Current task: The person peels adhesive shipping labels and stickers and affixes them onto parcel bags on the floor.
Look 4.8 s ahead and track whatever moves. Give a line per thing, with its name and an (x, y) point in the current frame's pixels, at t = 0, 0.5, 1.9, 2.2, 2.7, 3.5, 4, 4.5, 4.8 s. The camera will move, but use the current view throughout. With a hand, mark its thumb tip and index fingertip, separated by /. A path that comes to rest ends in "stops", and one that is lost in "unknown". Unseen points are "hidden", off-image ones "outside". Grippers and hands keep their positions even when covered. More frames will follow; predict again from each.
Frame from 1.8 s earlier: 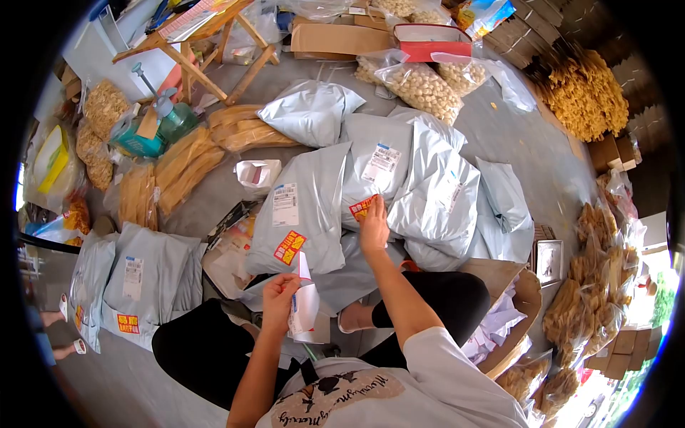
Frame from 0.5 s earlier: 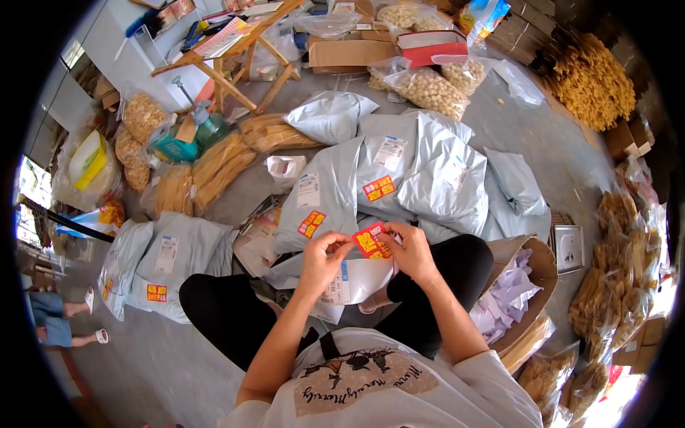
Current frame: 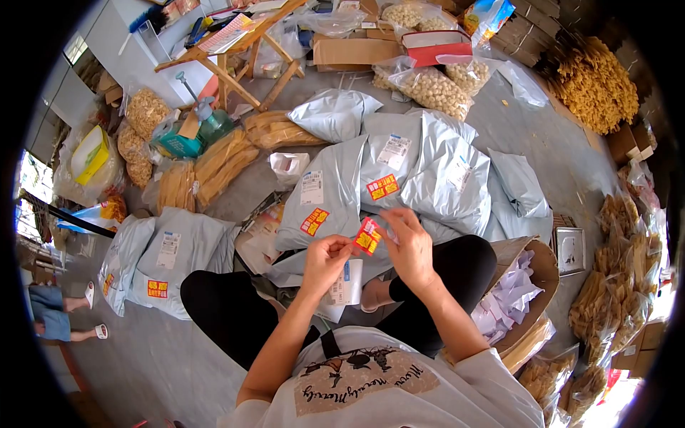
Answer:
strip of white shipping labels: (342, 285) (359, 281) (356, 250) (359, 250) (367, 249) (350, 277) (332, 248) (255, 278) (226, 286)
grey parcel bag with red sticker: (323, 195) (323, 195) (323, 195) (323, 195) (323, 195) (323, 195) (310, 207) (234, 214) (150, 226)
red and yellow sticker: (369, 236) (368, 249) (438, 201) (434, 201) (426, 202) stops
left hand: (352, 247)/(355, 247) (365, 244)/(368, 240) (357, 224)/(359, 227) (370, 217)/(371, 218) (378, 210)/(382, 210) (322, 232)/(339, 232) (322, 221)/(323, 221) (231, 247)/(231, 240) (203, 265)/(198, 258)
right hand: (381, 233)/(384, 222) (372, 255)/(374, 241) (432, 204)/(443, 199) (429, 186)/(435, 174) (525, 232)/(524, 225) (384, 185)/(390, 191) (346, 162)/(342, 175) (246, 169)/(246, 172) (134, 197)/(137, 192)

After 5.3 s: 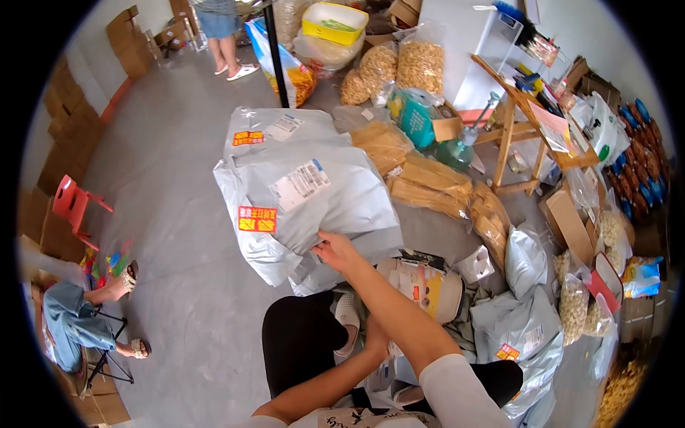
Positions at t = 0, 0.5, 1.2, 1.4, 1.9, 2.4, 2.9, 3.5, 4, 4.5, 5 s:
strip of white shipping labels: (383, 369) (401, 339) (454, 361) (473, 367) (492, 356) (483, 304) (275, 251) (236, 236) (225, 233) (230, 277) (256, 250)
grey parcel bag with red sticker: (305, 209) (340, 225) stops
grey parcel bag with red sticker: (514, 332) (514, 332) (514, 332) (518, 328) (530, 319) (471, 286) (277, 123) (273, 124) (266, 128) (264, 104) (264, 104)
grey parcel bag with shipping label: (538, 374) (538, 374) (538, 374) (535, 377) (538, 375) (557, 324) (447, 216) (359, 197) (360, 199) (290, 167) (295, 161)
red and yellow sticker: (502, 379) (502, 379) (502, 379) (508, 392) (523, 384) (539, 338) (437, 213) (344, 183) (342, 179) (243, 162) (236, 146)
left hand: (394, 313)/(397, 308) (402, 315)/(400, 305) (485, 343)/(477, 336) (502, 352)/(493, 350) (524, 331)/(511, 334) (519, 249)/(514, 261) (212, 66)/(229, 77) (236, 145)/(225, 136) (204, 148)/(198, 148) (221, 228)/(212, 207) (254, 211)/(266, 166)
right hand: (320, 231)/(314, 229) (439, 275)/(438, 257) (513, 414)/outside (523, 405)/(514, 417) (527, 404)/(521, 400) (569, 362)/(565, 353) (504, 248)/(491, 240) (399, 224)/(392, 222) (408, 219)/(399, 214) (300, 197)/(304, 196) (333, 208)/(345, 174)

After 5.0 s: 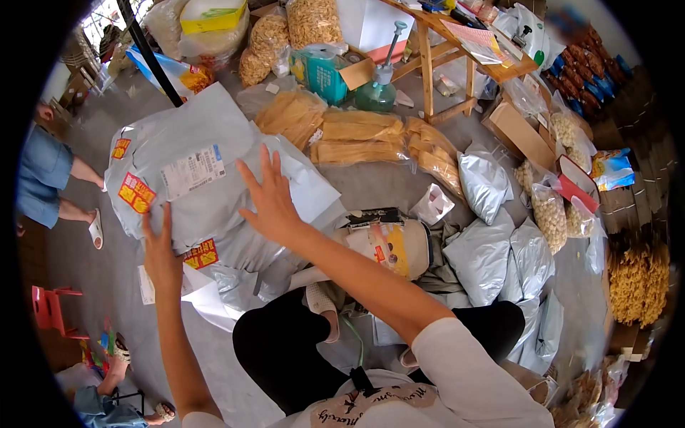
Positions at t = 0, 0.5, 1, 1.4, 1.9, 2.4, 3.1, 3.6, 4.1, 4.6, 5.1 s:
strip of white shipping labels: (193, 291) (202, 280) (443, 341) (560, 333) (536, 333) (484, 297) (468, 286) (468, 279) (463, 276) (450, 268) (458, 275)
plump grey parcel bag: (484, 182) (484, 182) (484, 182) (484, 182) (484, 182) (484, 182) (484, 182) (484, 182) (484, 182) (480, 180) (527, 188)
large grey parcel bag: (531, 255) (531, 255) (531, 255) (531, 255) (531, 255) (531, 255) (528, 253) (511, 251) (501, 275) stops
red and yellow sticker: (136, 193) (150, 188) (152, 176) stops
left hand: (176, 251)/(163, 204) (194, 256)/(182, 202) (516, 296)/(503, 293) (608, 297)/(601, 292) (509, 350)/(509, 342) (487, 298)/(483, 293) (467, 289)/(464, 291) (469, 280)/(467, 281) (463, 281)/(463, 282) (449, 278)/(449, 279) (458, 281)/(457, 284)
right hand: (247, 214)/(245, 173) (283, 210)/(272, 175) (404, 392)/(398, 333) (519, 343)/(527, 324) (549, 330)/(544, 324) (540, 286)/(542, 276) (525, 280)/(532, 272) (527, 295)/(528, 285) (505, 227)/(506, 226) (483, 210)/(483, 216) (562, 177)/(561, 178)

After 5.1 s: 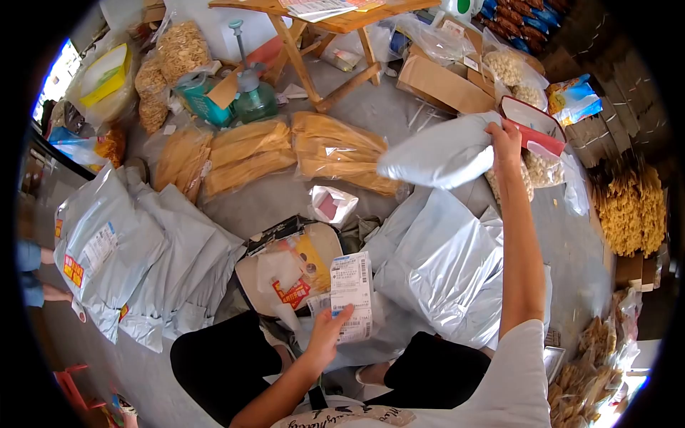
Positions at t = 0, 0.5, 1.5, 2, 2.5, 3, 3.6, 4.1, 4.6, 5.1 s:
strip of white shipping labels: (352, 296) (338, 305) (356, 358) (365, 409) (358, 358) (356, 337) (365, 332) (357, 325) (379, 348) (407, 374)
plump grey parcel bag: (444, 153) (394, 205) (383, 214) stops
white shipping label: hidden hidden (357, 332) (364, 386) (395, 327) (443, 171) (384, 200) (382, 207) stops
left hand: (349, 306)/(355, 306) (336, 311)/(343, 310) (352, 352)/(359, 347) (371, 394)/(371, 395) (351, 359)/(355, 353) (349, 352)/(353, 348) (364, 351)/(368, 347) (351, 326)/(356, 320) (374, 341)/(380, 333) (389, 384)/(393, 378)
right hand: (487, 125)/(486, 127) (346, 232)/(344, 221) (366, 377)/(365, 366) (389, 408)/(389, 405) (420, 322)/(413, 322) (468, 180)/(463, 176) (382, 217)/(387, 207) (370, 228)/(377, 210) (388, 366)/(387, 359) (430, 377)/(422, 376)

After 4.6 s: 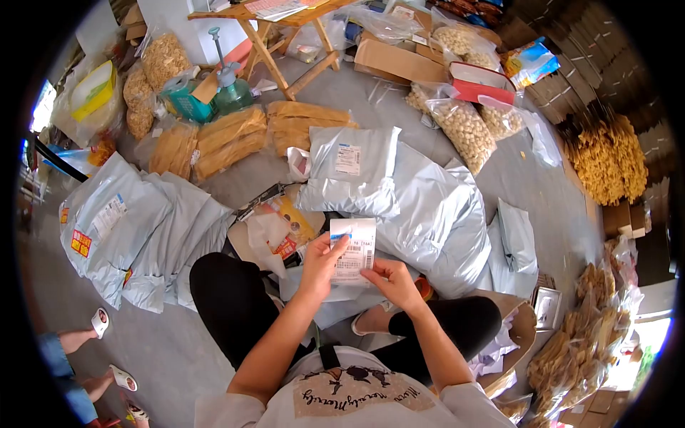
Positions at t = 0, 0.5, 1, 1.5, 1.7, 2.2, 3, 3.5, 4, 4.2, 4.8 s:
strip of white shipping labels: (352, 251) (383, 273) (371, 297) (387, 291) (377, 279) (361, 265) (373, 256) (395, 247) (422, 273) (409, 266) (401, 235)
white shipping label: hidden (394, 247) (374, 287) (394, 283) (417, 255) (454, 168) (437, 193) (428, 208) stops
left hand: (345, 239)/(350, 235) (369, 287)/(373, 284) (372, 291)/(376, 293) (380, 288)/(383, 290) (360, 286)/(364, 284) (353, 276)/(357, 277) (368, 267)/(372, 266) (392, 237)/(397, 231) (409, 292)/(412, 288) (399, 277)/(402, 276) (397, 239)/(395, 240)
right hand: (365, 271)/(364, 268) (402, 268)/(397, 272) (382, 303)/(383, 286) (407, 284)/(405, 274) (440, 247)/(433, 248) (450, 194)/(453, 182) unknown

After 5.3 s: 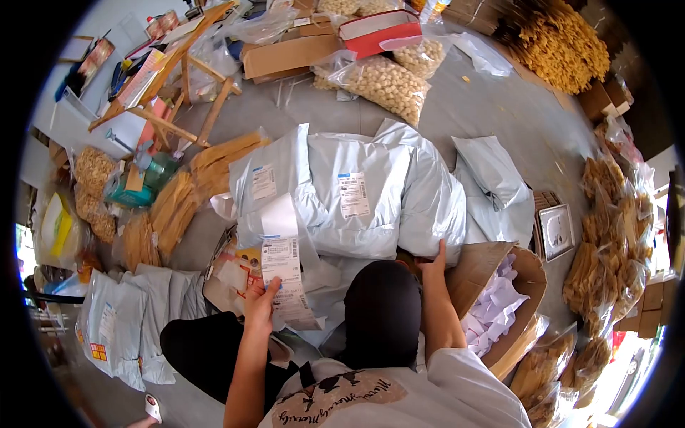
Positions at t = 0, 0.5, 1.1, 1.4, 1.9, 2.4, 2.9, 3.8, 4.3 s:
strip of white shipping labels: (285, 273) (282, 280) (278, 296) (275, 292) (275, 303) (288, 339) (284, 315) (324, 302) (310, 276)
grey parcel bag: (431, 201) (452, 172) (307, 197) (307, 197) (307, 197) (307, 197) (307, 197) (307, 197) (303, 194)
white shipping label: hidden hidden hidden hidden (267, 288) (280, 323) (319, 260) (297, 179) (310, 189)
left hand: (276, 279)/(281, 276) (273, 281)/(281, 280) (267, 290)/(277, 290) (268, 293)/(276, 289) (265, 300)/(275, 295) (288, 331)/(293, 329) (281, 323)/(284, 318) (322, 321)/(326, 318) (305, 285)/(305, 278)
right hand: (441, 240)/(432, 245) (477, 198)/(482, 193) (330, 210)/(332, 192) (305, 216)/(298, 184) (275, 292)/(262, 274) (295, 331)/(284, 325) (342, 235)/(337, 241) (285, 195)/(282, 172) (327, 182)/(341, 160)

